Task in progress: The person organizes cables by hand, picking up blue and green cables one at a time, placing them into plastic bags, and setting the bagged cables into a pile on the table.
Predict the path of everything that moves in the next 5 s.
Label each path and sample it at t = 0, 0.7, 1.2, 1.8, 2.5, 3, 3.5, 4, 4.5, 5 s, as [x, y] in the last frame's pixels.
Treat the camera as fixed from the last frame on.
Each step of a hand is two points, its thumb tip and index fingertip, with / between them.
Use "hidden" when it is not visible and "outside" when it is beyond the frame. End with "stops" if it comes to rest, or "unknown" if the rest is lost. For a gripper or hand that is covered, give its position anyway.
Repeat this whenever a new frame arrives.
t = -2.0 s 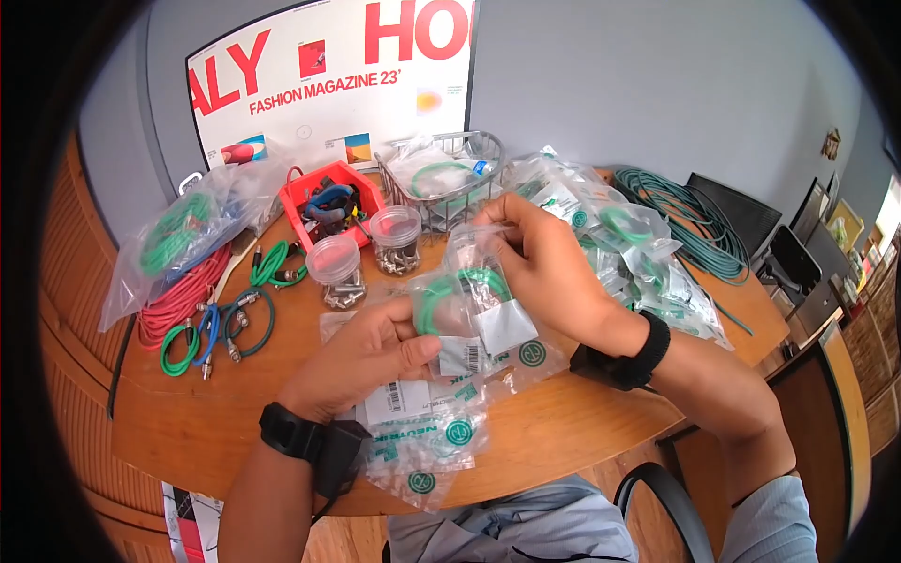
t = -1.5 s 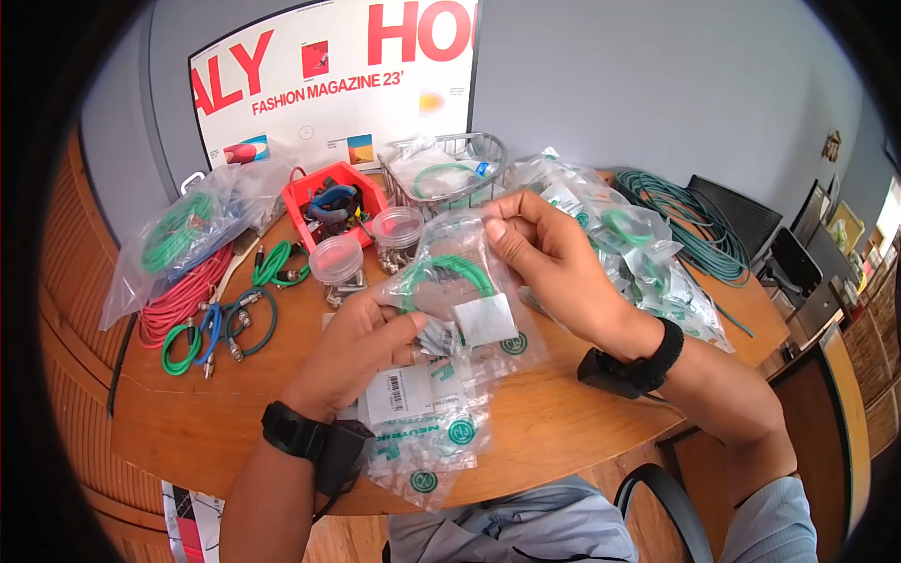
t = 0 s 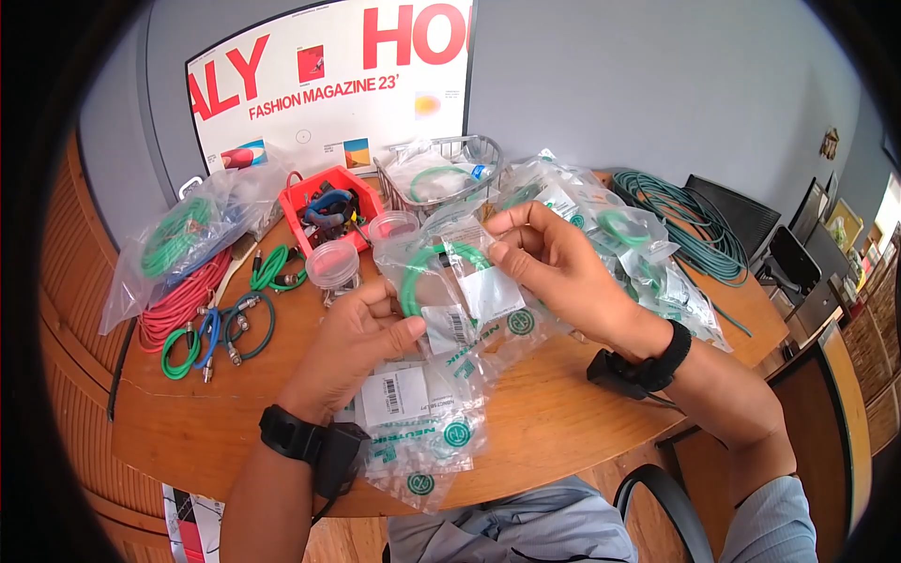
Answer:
clear bag with coiled green cable: [458, 293] [463, 290] [499, 282] [567, 248] [563, 229] stops
clear plastic bag with label: [414, 398] [414, 398] [414, 398] [414, 398] [414, 398] [414, 398] [407, 394] [408, 372] [425, 306] [427, 288]
left hand: [426, 322]/[432, 291] [422, 317]/[426, 284] [421, 322]/[431, 295] [418, 307]/[427, 292] [394, 285]/[409, 289] [394, 288]/[410, 294] [396, 290]/[412, 298] [388, 282]/[407, 293] [373, 273]/[410, 283] [403, 295]/[405, 294]
right hand: [491, 259]/[494, 239] [491, 271]/[502, 286] [522, 249]/[533, 270] [605, 191]/[613, 184] [487, 395]/[462, 346] [472, 406]/[453, 361] [472, 399]/[463, 368] [462, 336]/[465, 333] [494, 260]/[492, 295] [490, 263]/[483, 291]

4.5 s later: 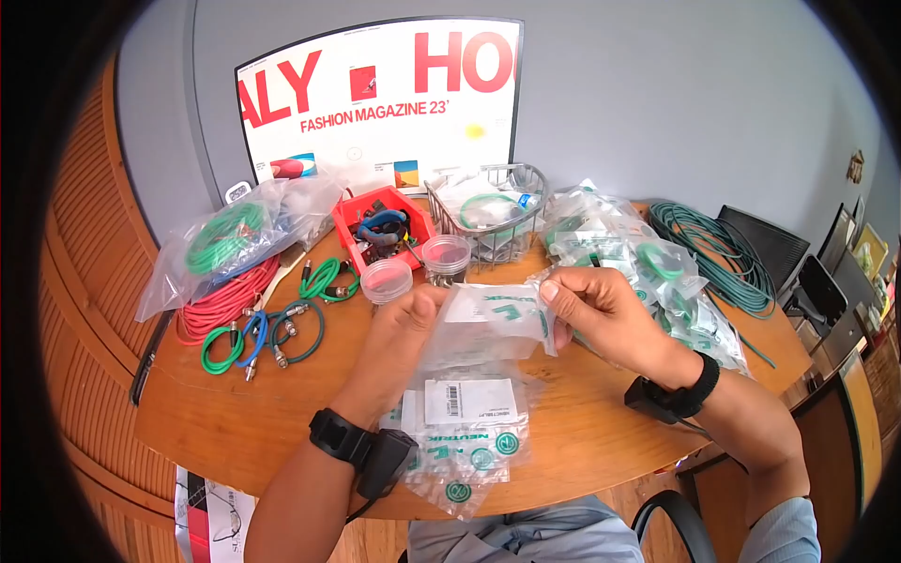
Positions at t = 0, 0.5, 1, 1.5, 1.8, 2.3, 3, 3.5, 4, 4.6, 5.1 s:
clear plastic bag with label: [486, 327] [487, 310] [493, 293] [487, 303] [491, 316] [494, 302] [499, 304] [503, 311] [512, 308] stops
left hand: [434, 293]/[464, 304] [458, 315]/[459, 314] [447, 307]/[458, 317] [458, 317]/[463, 314] [455, 314]/[459, 310] [449, 306]/[456, 319] [466, 324]/[475, 324] [472, 330]/[481, 331] [479, 345]/[483, 339] [481, 352]/[483, 346] [484, 352]/[487, 345]
right hand: [545, 288]/[540, 319] [541, 290]/[531, 316] [559, 276]/[527, 286] [539, 308]/[518, 293] [548, 288]/[525, 271] [555, 314]/[526, 263] [539, 320]/[535, 255] [542, 304]/[545, 248] [546, 285]/[538, 279] [534, 303]/[532, 295] [544, 311]/[531, 298]

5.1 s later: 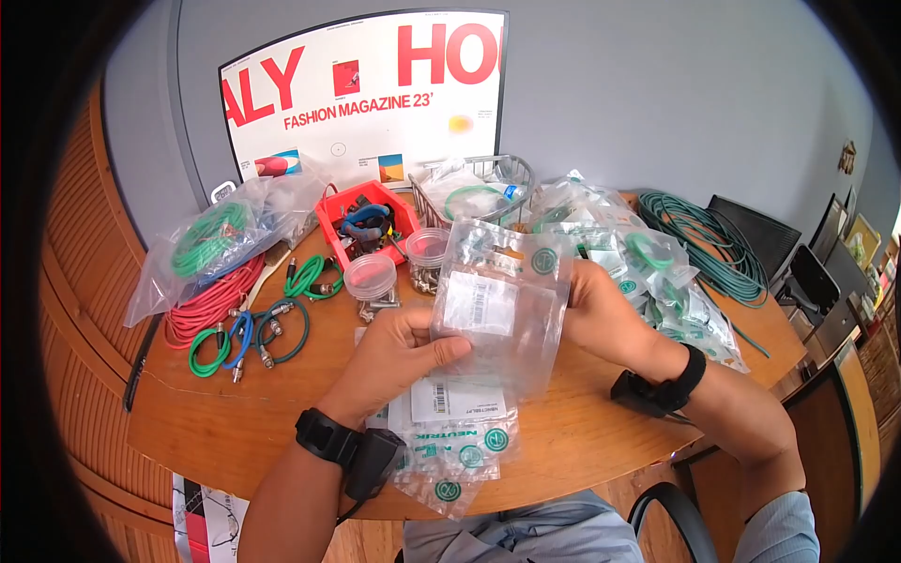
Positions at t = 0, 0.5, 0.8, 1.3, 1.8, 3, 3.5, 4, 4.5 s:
clear plastic bag with label: [498, 307] [505, 314] [510, 310] [515, 312] [505, 290] hidden [474, 318] [448, 267] [465, 283]
coiled dark teal cable: [283, 334] [283, 334] [283, 334] [283, 334] [283, 334] [283, 331] [253, 308] [473, 142] [530, 284]
left hand: [469, 346]/[473, 339] [466, 342]/[469, 347] [462, 327]/[462, 327] [465, 344]/[456, 353] [455, 323]/[457, 327] [432, 315]/[432, 296] [435, 312]/[429, 327] [409, 286]/[410, 310] [425, 295]/[421, 313]
right hand: [530, 303]/[517, 290] [500, 323]/[481, 278] [513, 308]/[494, 273] [496, 321]/[490, 264] [483, 309]/[473, 239] [275, 321]/[269, 316] [264, 281]/[256, 267] [510, 140]/[517, 143] [563, 271]/[564, 260]

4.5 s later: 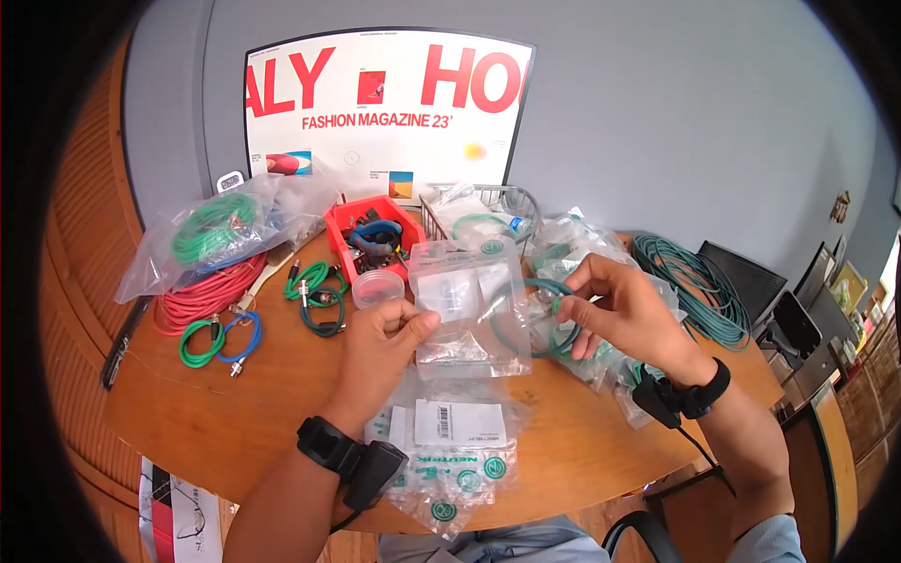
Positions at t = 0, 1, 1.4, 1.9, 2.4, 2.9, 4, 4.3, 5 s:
clear plastic bag with label: [472, 310] [472, 315] [484, 338] [621, 336] [602, 357] stops
coiled dark teal cable: [536, 317] [467, 324] [479, 344] [624, 330] [595, 347] [608, 343] stops
clear plastic bag with label: [460, 426] [460, 426] [460, 426] [460, 426] [460, 426] [460, 426] [470, 324] [475, 327] [493, 340]
left hand: [436, 317]/[429, 334] [454, 327]/[470, 319] [465, 357]/[495, 354] [480, 390]/[495, 401] [481, 388]/[482, 380] [460, 418]/[478, 381] [483, 372]/[491, 336] [453, 346]/[448, 325] [463, 354]/[454, 348]
right hand: [570, 308]/[570, 298] [514, 341]/[500, 319] [530, 370]/[504, 350] [665, 354]/[648, 340] [648, 348]/[648, 339] [563, 437]/[559, 419] [512, 338]/[496, 292] [528, 323]/[517, 279] [526, 338]/[527, 297]

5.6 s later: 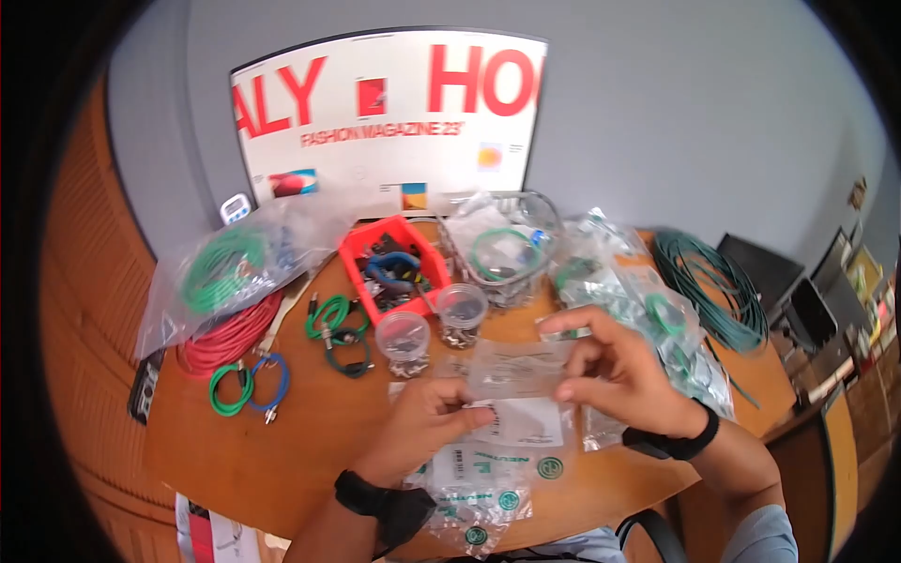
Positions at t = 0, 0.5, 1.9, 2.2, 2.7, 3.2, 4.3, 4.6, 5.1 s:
clear plastic bag with label: [518, 408] [494, 424] [488, 390] [490, 378] [501, 408] [504, 415] [493, 411] [493, 403] [620, 347]
coiled green cable: [328, 317] [320, 324] [594, 376] [552, 379] [532, 393] [506, 409] [477, 410] [477, 405] [606, 334]
left hand: [486, 411]/[489, 407] [499, 432]/[493, 427] [468, 385]/[481, 378] [474, 393]/[482, 378] [455, 369]/[492, 362] [462, 377]/[500, 381] [497, 425]/[491, 396] [498, 422]/[494, 393] [508, 433]/[512, 428]
right hand: [554, 389]/[546, 328] [341, 317]/[321, 309] [616, 353]/[619, 332] [581, 366]/[592, 339] [558, 391]/[568, 360] [536, 410]/[521, 380] [566, 398]/[565, 383] [550, 418]/[553, 389] [663, 338]/[661, 335]

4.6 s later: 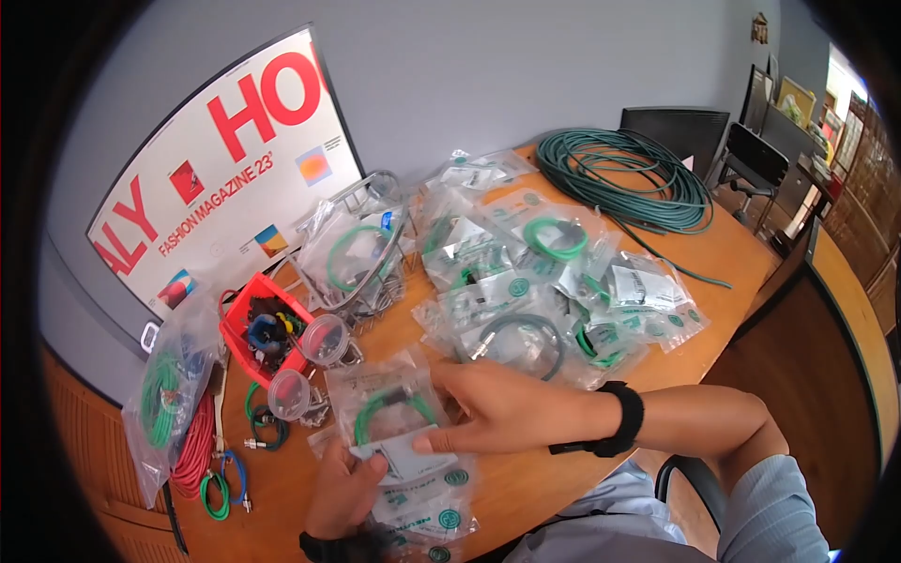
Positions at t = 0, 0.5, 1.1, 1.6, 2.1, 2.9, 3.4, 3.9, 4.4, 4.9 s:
clear plastic bag with label: [394, 422] [498, 311] [528, 298] [528, 298] [528, 298] [528, 298] [528, 298] [528, 298] [528, 298] hidden
coiled green cable: [394, 422] [491, 293] [517, 288] [517, 288] [517, 288] [517, 288] [517, 288] [517, 288] [517, 288] hidden
clear plastic bag with label: [420, 504] [420, 504] [420, 504] [420, 504] [400, 461] [374, 434] [311, 425] [253, 476] [246, 458] [289, 436]
small coiled dark teal cable: [268, 428] [268, 428] [268, 428] [268, 428] [268, 428] [268, 428] [268, 428] [268, 428] [276, 403] [294, 356]
left hand: [379, 456]/[381, 418] [390, 466]/[410, 449] [447, 507]/[429, 454] [427, 515]/[399, 454] [410, 525]/[376, 480] [359, 444]/[320, 390] [283, 448]/[249, 401] [206, 473]/[207, 418] [196, 458]/[198, 414] [255, 439]/[234, 411]
right hand: [420, 441]/[427, 398] [524, 293]/[532, 283] [545, 470]/[542, 460] [565, 488]/[551, 471] [548, 499]/[535, 481] [411, 476]/[378, 441] [309, 451]/[265, 412] [250, 431]/[231, 427] [263, 450]/[248, 445] [268, 314]/[267, 326]

